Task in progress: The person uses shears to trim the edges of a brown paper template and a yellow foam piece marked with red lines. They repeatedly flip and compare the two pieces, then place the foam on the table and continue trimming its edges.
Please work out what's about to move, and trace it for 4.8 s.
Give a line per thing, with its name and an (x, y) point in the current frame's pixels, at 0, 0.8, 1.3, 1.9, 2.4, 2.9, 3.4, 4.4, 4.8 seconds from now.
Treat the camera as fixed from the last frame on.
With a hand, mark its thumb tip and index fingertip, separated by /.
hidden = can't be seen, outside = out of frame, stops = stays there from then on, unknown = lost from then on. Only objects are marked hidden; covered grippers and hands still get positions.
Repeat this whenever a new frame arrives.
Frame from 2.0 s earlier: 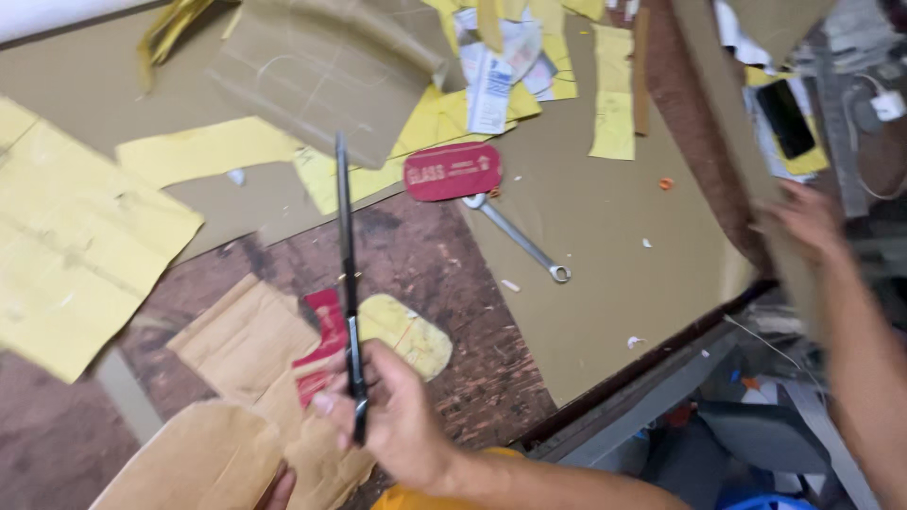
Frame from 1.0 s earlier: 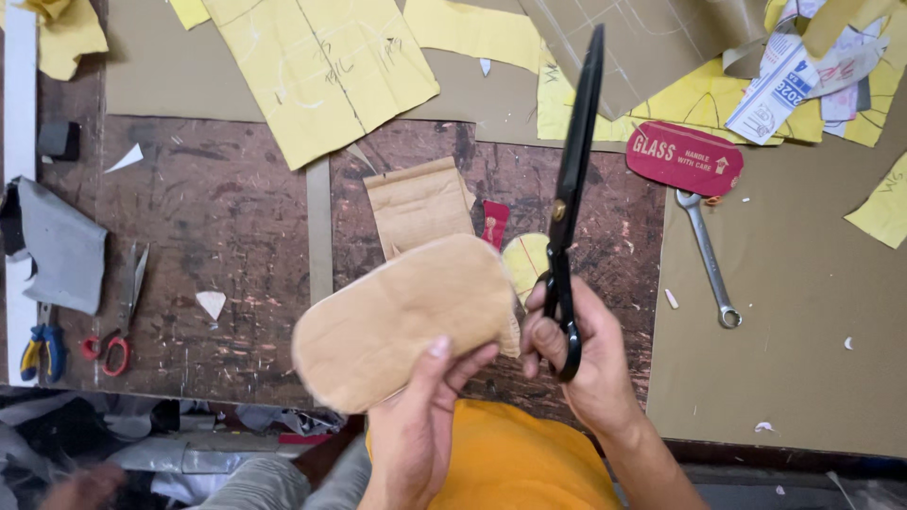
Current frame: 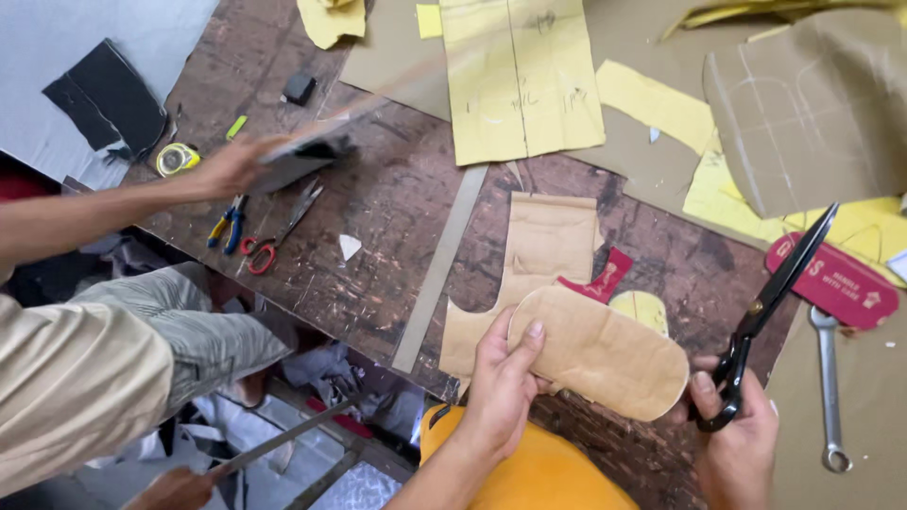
large black tailor's shears: (754, 313) (706, 353) (707, 343) stops
brown oval paper template: (598, 351) (580, 340) (587, 364) (552, 371) (594, 364) (571, 399) (586, 360) (554, 328) (562, 334)
left hand: (539, 325)/(549, 304) (533, 317)/(518, 274) (546, 337)/(534, 295) (553, 344)/(538, 305) (549, 343)/(553, 329) (561, 370)/(566, 361) (547, 345)/(547, 317) (517, 324)/(485, 272) (502, 303)/(504, 294)
right hand: (698, 382)/(699, 369) (682, 408)/(709, 396) (645, 383)/(633, 365) (605, 393)/(591, 381) (641, 377)/(634, 370) (634, 380)/(626, 368) (679, 386)/(674, 372) (624, 388)/(626, 373) (630, 393)/(632, 379)

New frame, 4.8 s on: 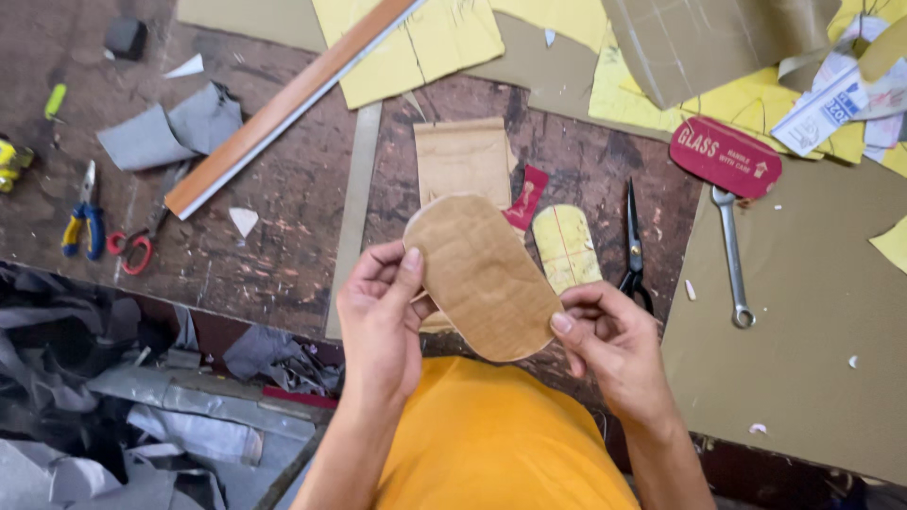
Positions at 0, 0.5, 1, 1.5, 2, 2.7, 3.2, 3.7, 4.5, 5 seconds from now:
brown oval paper template: (483, 278) (458, 253) (463, 259) (457, 252) (452, 252) (443, 250) (448, 252) (456, 253) (436, 263) (463, 280)
left hand: (412, 258)/(415, 248) (434, 261)/(374, 208) (458, 275)/(395, 208) (448, 276)/(376, 206) (460, 282)/(386, 207) (453, 273)/(378, 203) (464, 280)/(393, 203) (468, 280)/(402, 199) (451, 292)/(380, 215) (464, 266)/(412, 208)
right hand: (560, 321)/(561, 307) (527, 307)/(528, 274) (523, 312)/(525, 249) (518, 317)/(526, 237) (526, 314)/(523, 262) (511, 321)/(510, 309) (519, 298)/(515, 289) (537, 281)/(524, 290) (516, 300)/(510, 287) (524, 298)/(517, 294)

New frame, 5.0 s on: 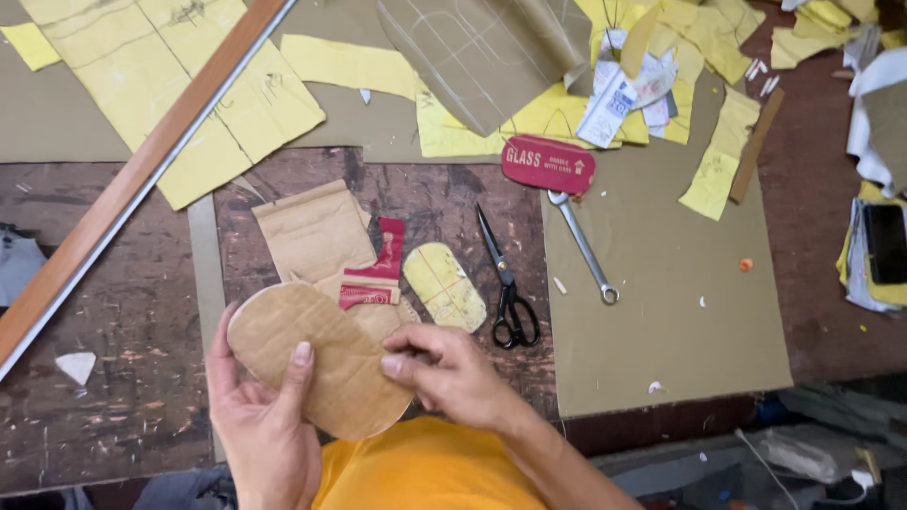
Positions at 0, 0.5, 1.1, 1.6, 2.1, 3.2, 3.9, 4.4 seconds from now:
brown oval paper template: (322, 360) (361, 377) (337, 365) (347, 385) (303, 359) (349, 355) (353, 359) (342, 341)
yellow foam piece with red lines: (444, 288) (444, 288) (444, 288) (444, 288) (444, 288) (436, 307) (354, 360) (340, 344)
left hand: (315, 348)/(243, 301) (330, 358)/(306, 323) (264, 346)/(266, 333) (325, 356)/(311, 324) (274, 344)/(248, 316) (312, 333)/(305, 312) (298, 329)/(322, 314) (260, 324)/(288, 310)
right hand: (393, 356)/(388, 352) (394, 359)/(385, 337) (411, 373)/(402, 345) (400, 354)/(389, 340) (436, 285)/(425, 283) (460, 301)/(455, 304) (381, 344)/(387, 318) (397, 387)/(392, 350)

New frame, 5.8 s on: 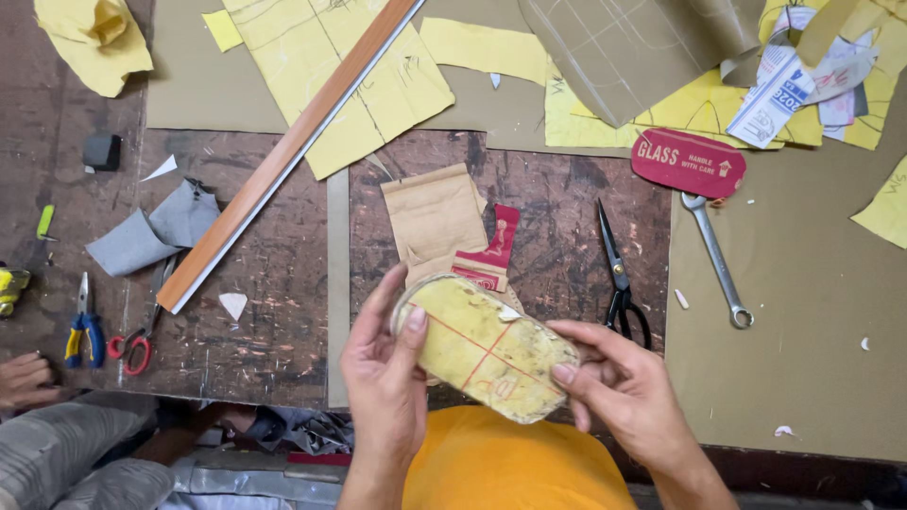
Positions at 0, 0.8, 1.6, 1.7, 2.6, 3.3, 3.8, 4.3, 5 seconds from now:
brown oval paper template: (485, 347) (492, 341) (493, 334) (497, 337) (523, 344) (520, 332) (510, 330) (517, 338) (533, 359)
yellow foam piece with red lines: (485, 350) (492, 344) (491, 337) (494, 340) (523, 347) (520, 334) (510, 332) (516, 341) (533, 365)
left hand: (424, 316)/(408, 268) (414, 317)/(402, 282) (432, 346)/(411, 298) (434, 348)/(412, 300) (462, 365)/(431, 295) (455, 352)/(438, 291) (447, 346)/(426, 287) (445, 355)/(417, 302) (460, 387)/(447, 313)
right hand: (558, 371)/(549, 331) (574, 367)/(575, 319) (575, 401)/(584, 336) (571, 403)/(584, 333) (587, 402)/(610, 340) (592, 402)/(617, 338) (584, 393)/(602, 322) (616, 368)/(617, 331) (644, 375)/(648, 323)

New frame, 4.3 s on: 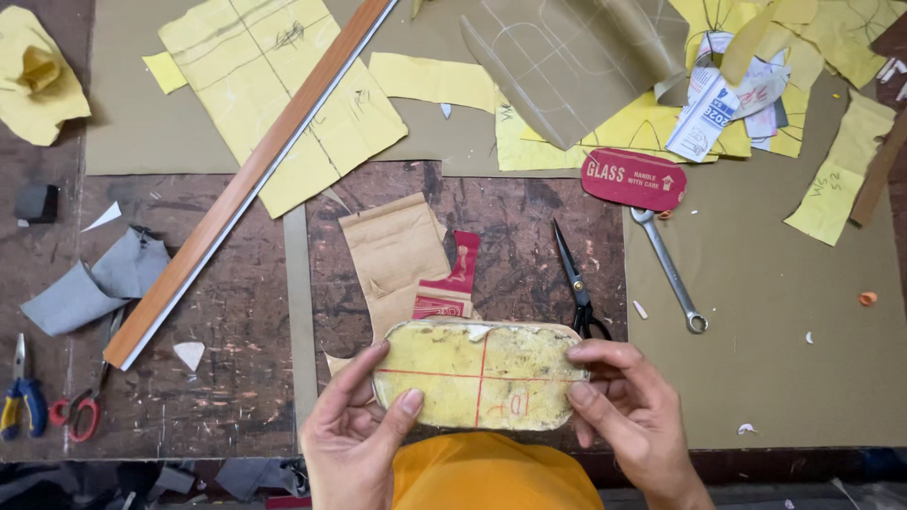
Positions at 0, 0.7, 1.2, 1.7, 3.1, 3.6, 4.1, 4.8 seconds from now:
brown oval paper template: (480, 373) (497, 392) (484, 402) (469, 410) (470, 398) stops
yellow foam piece with red lines: (480, 375) (497, 398) (484, 406) (469, 414) (470, 402) stops
left hand: (412, 397)/(381, 346) (428, 429)/(409, 356) (414, 430)/(397, 364) (397, 432)/(379, 372) (402, 420)/(381, 347) stops
right hand: (576, 391)/(574, 355) (602, 395)/(601, 345) (594, 397)/(592, 345) (566, 422)/(567, 355) (559, 444)/(555, 351) (559, 459)/(556, 358) (550, 461)/(565, 348) (554, 448)/(568, 345)

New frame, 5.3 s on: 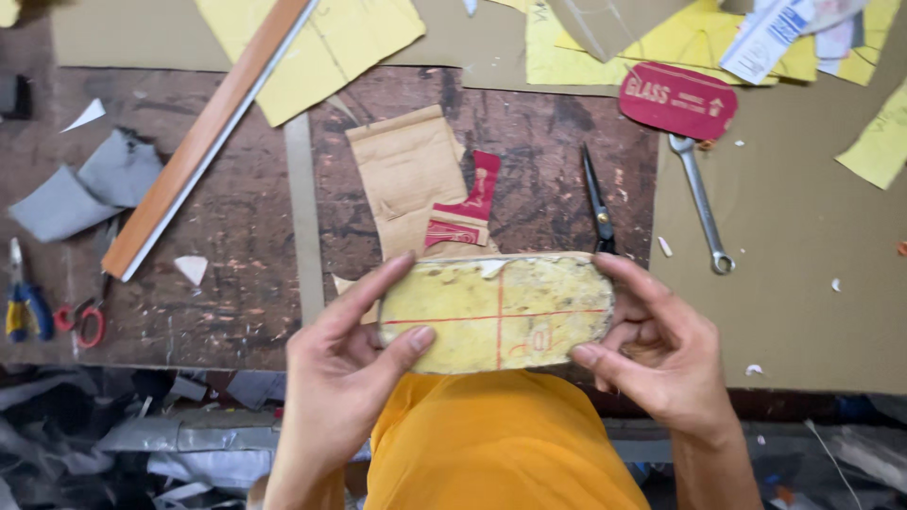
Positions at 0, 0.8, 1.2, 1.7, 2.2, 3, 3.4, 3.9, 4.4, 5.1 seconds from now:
brown oval paper template: (497, 310) (510, 294) (508, 293) (510, 300) (531, 314) (496, 327) (493, 324) (464, 318) (501, 195) (501, 195)
yellow foam piece with red lines: (497, 315) (505, 301) (502, 300) (507, 306) (529, 321) (495, 333) (491, 330) (523, 276) (479, 233) (475, 237)
left hand: (426, 335)/(405, 258) (408, 335)/(415, 260) (405, 331)/(412, 258) (405, 335)/(401, 255) (413, 352)/(427, 315) (390, 346)/(390, 299) (391, 344)/(389, 293) (410, 319)/(391, 255) (430, 303)/(383, 238) (413, 309)/(385, 250)
right hand: (582, 352)/(604, 260) (586, 334)/(611, 247) (583, 335)/(606, 248) (587, 340)/(613, 254) (601, 341)/(645, 267) (629, 328)/(608, 314) (606, 301)/(592, 288) (616, 273)/(616, 245) (541, 304)/(535, 306) (578, 261)/(570, 241)

